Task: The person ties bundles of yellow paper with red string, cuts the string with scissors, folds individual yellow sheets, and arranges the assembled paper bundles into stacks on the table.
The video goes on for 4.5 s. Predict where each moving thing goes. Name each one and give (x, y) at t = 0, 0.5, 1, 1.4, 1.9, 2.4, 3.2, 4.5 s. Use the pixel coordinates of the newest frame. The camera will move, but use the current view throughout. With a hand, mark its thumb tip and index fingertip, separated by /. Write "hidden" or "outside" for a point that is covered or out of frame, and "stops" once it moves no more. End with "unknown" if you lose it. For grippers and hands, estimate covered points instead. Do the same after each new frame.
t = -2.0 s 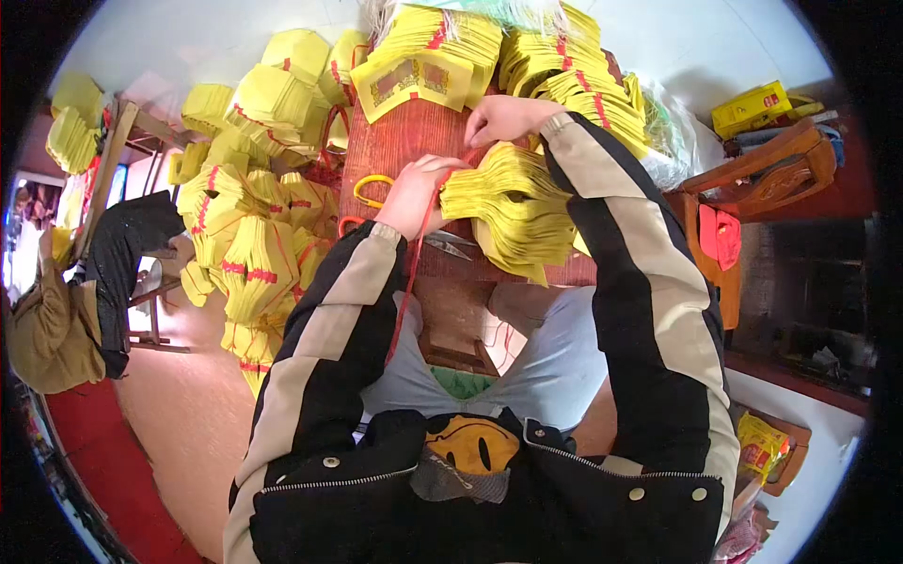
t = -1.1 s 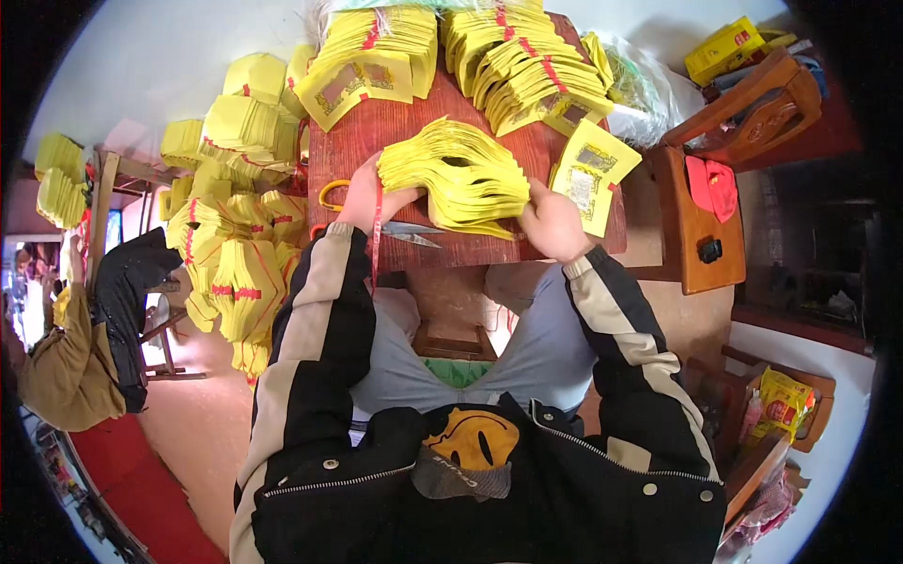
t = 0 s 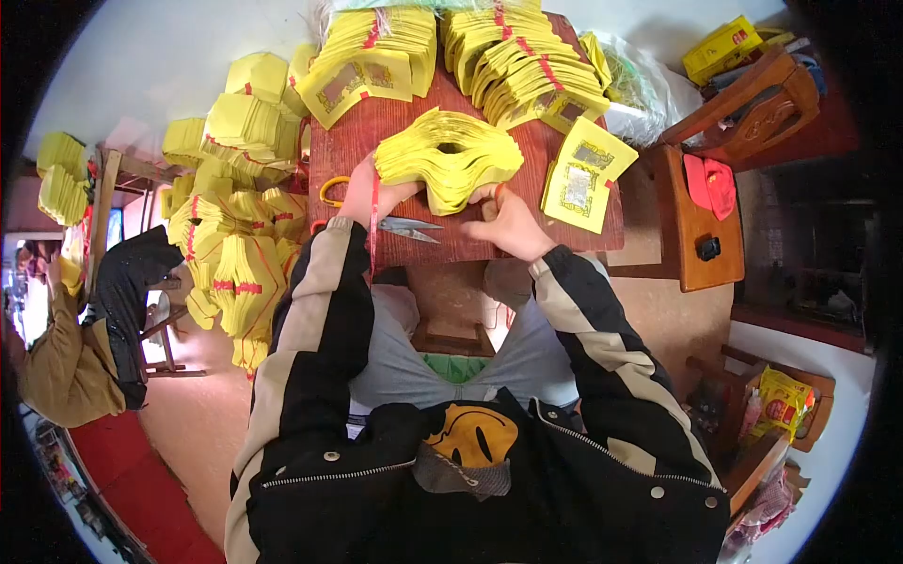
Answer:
red string: (374, 211) (370, 210) (327, 214) (350, 238) (374, 280) (409, 246) (429, 228) (447, 201)
left hand: (421, 183)/(413, 148) (418, 196)/(411, 152) (366, 181)/(379, 158) (355, 180)/(355, 185) (393, 212)/(405, 227) (429, 195)/(435, 211) (440, 186)/(438, 204) (460, 212)/(464, 211)
right hand: (463, 226)/(473, 210) (451, 204)/(480, 206) (451, 209)/(477, 208) (451, 207)/(478, 211) (449, 208)/(474, 212) (452, 205)/(468, 212) (449, 225)/(452, 223) (471, 224)/(482, 225)

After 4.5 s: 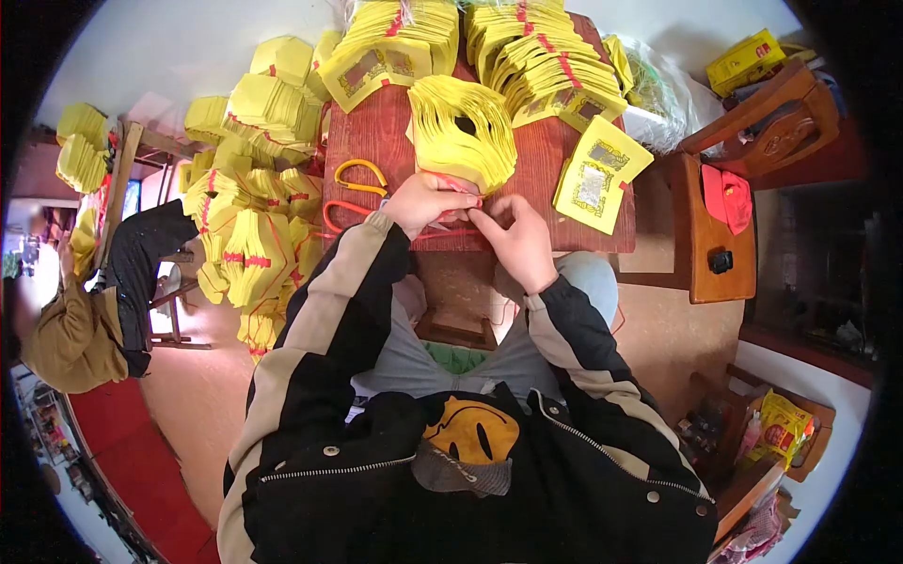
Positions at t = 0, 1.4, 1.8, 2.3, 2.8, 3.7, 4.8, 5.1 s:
red string: (459, 189) (473, 192) (469, 200) (479, 187) (478, 204) (464, 195) stops
left hand: (471, 200)/(475, 200) (464, 184)/(470, 177) (461, 212)/(463, 212) (452, 180)/(447, 179) (468, 214)/(468, 207) (432, 195)/(430, 189) (434, 181)/(431, 180) (430, 196)/(427, 199)
right hand: (481, 212)/(492, 215) (487, 197)/(481, 218) (488, 197)/(480, 215) (495, 200)/(496, 211) (485, 217)/(489, 218) (476, 207)/(482, 214) (467, 217)/(474, 221) (485, 204)/(489, 213)

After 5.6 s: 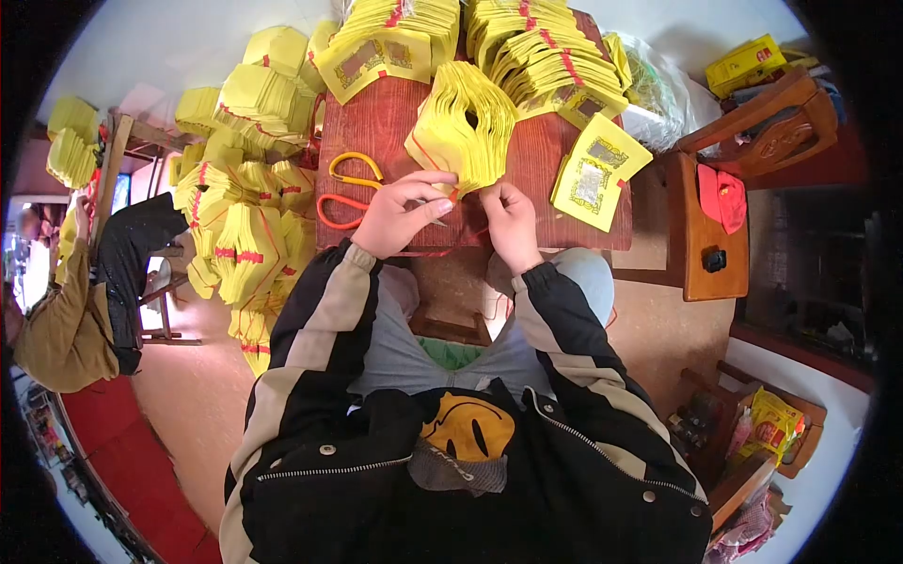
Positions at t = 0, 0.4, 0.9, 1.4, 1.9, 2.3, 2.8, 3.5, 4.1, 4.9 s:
red string: (459, 193) (473, 177) (464, 181) (475, 200) (473, 197) (472, 197) (455, 197) (449, 198) (471, 190) (470, 189)
left hand: (445, 206)/(450, 201) (459, 192)/(464, 182) (464, 205)/(474, 192) (462, 210)/(474, 192) (460, 205)/(475, 187) (463, 205)/(473, 185) (466, 198)/(467, 194) (456, 193)/(455, 177) (451, 194)/(456, 183) (463, 188)/(459, 181)
right hand: (484, 192)/(484, 204) (492, 188)/(489, 201) (475, 213)/(480, 216) (481, 199)/(481, 195) (481, 195)/(479, 196) (482, 191)/(482, 191) (475, 200)/(480, 197) (471, 199)/(474, 193) (481, 191)/(490, 190) (475, 206)/(483, 203)

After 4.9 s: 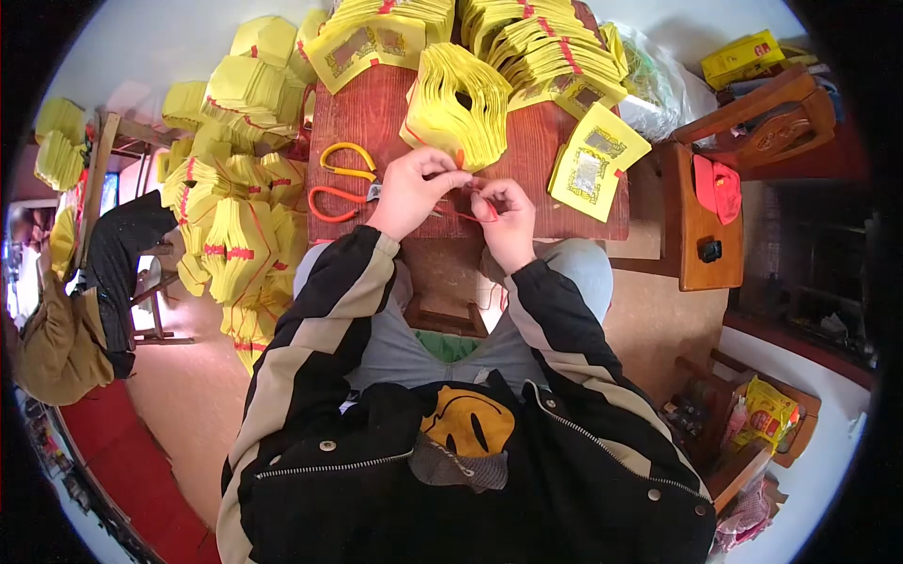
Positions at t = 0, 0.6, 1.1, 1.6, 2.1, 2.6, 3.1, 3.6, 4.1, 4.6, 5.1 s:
red string: (467, 179) (477, 179) (463, 203) (461, 196) (454, 198) (454, 212) (461, 178) (469, 181) (468, 176) (455, 177) (444, 178)
left hand: (459, 178)/(455, 171) (464, 197)/(469, 187) (462, 195)/(463, 190) (461, 196)/(459, 182) (457, 193)/(454, 180) (457, 184)/(457, 170) (458, 190)/(454, 181) (450, 187)/(443, 181) (442, 183)/(435, 179) (426, 186)/(432, 177) (454, 202)/(445, 214)
right hand: (472, 197)/(480, 194) (473, 208)/(476, 202) (482, 188)/(495, 184) (473, 202)/(468, 185) (468, 188)/(470, 181) (468, 188)/(472, 180) (469, 186)/(464, 188) (487, 176)/(479, 179) (491, 173)/(484, 176) (487, 192)/(478, 189) (474, 170)/(459, 176)

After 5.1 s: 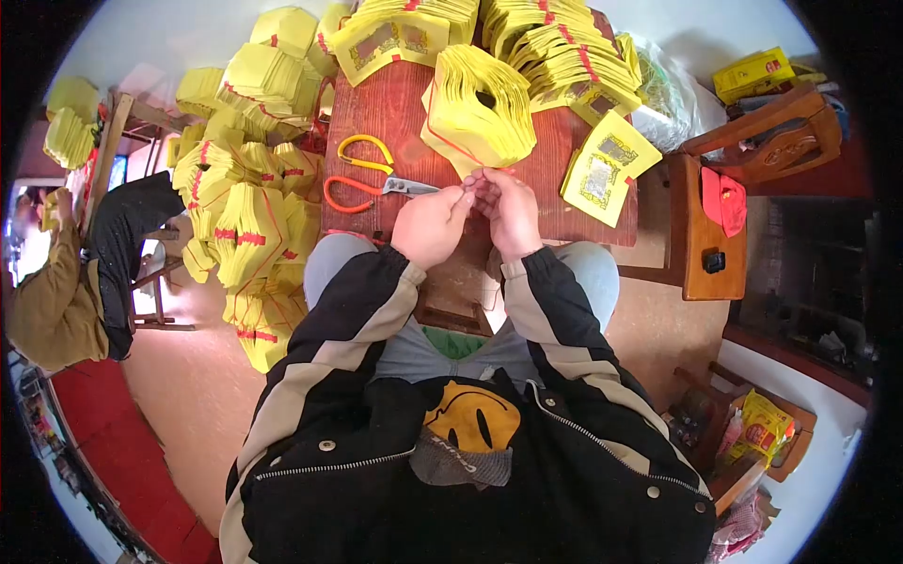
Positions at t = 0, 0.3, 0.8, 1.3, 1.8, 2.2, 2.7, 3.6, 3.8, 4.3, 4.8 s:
bundle of folded yellow paper: (478, 110) (478, 110) (478, 110) (483, 101) (476, 116) (477, 124) (472, 128) (473, 119) (475, 111) (485, 113) (503, 123)
red string: (477, 168) (476, 158) (487, 159) (509, 142) (509, 142) (509, 142) (509, 142) (524, 191) (489, 207) stops
left hand: (471, 198)/(461, 210) (477, 190)/(463, 203) (410, 111)/(400, 102) (438, 128)/(398, 75) (432, 148)/(430, 104) (440, 151)/(436, 113) (431, 156)/(431, 111) (429, 140)/(421, 105) (433, 137)/(423, 104) (460, 158)/(458, 61) (486, 163)/(501, 84)
right hand: (491, 169)/(477, 174) (498, 161)/(485, 165) (497, 173)/(510, 167) (520, 142)/(532, 107) (514, 147)/(517, 113) (514, 160)/(517, 119) (485, 191)/(494, 96) (509, 151)/(513, 118) (514, 143)/(521, 108) (495, 160)/(512, 82) (501, 145)/(510, 93)

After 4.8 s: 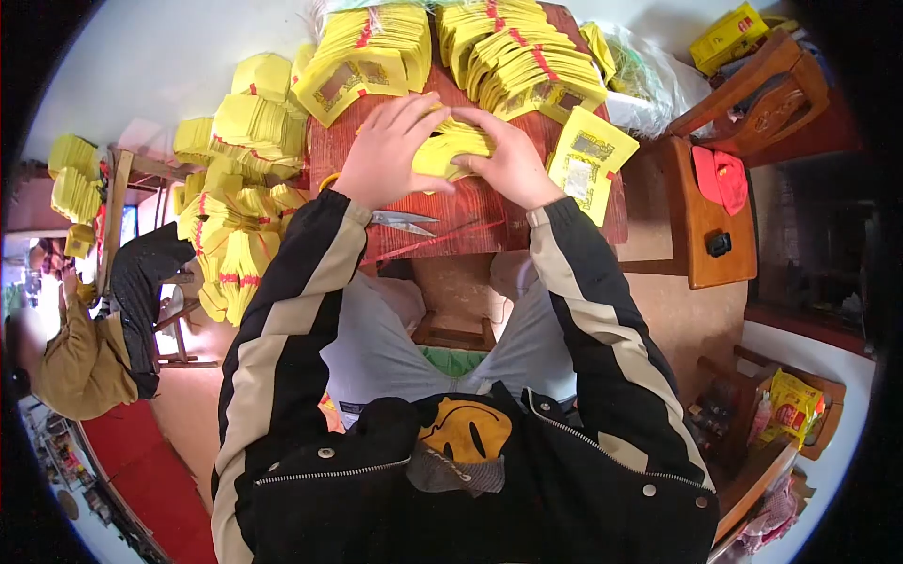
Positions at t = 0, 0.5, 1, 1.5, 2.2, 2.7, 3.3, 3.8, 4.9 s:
bundle of folded yellow paper: (446, 147) (451, 140) (427, 136) (419, 125) (426, 146) (426, 149) (428, 149) (415, 148) (431, 119)
red string: (466, 228) (480, 171) (478, 218) (414, 157) (421, 195) (405, 198) (407, 199) (416, 194) (457, 174)
left hand: (447, 185)/(446, 107) (446, 180)/(434, 98) (352, 110)/(394, 143) (378, 148)/(377, 99) (398, 183)/(393, 135) (401, 192)/(400, 142) (405, 189)/(400, 138) (380, 176)/(380, 141) (375, 129)/(364, 101)
right hand: (460, 165)/(460, 112) (483, 182)/(494, 147) (493, 118)/(465, 149) (480, 136)/(489, 80) (461, 169)/(463, 136) (463, 173)/(465, 135) (449, 188)/(463, 131) (472, 178)/(469, 144) (472, 207)/(491, 208)

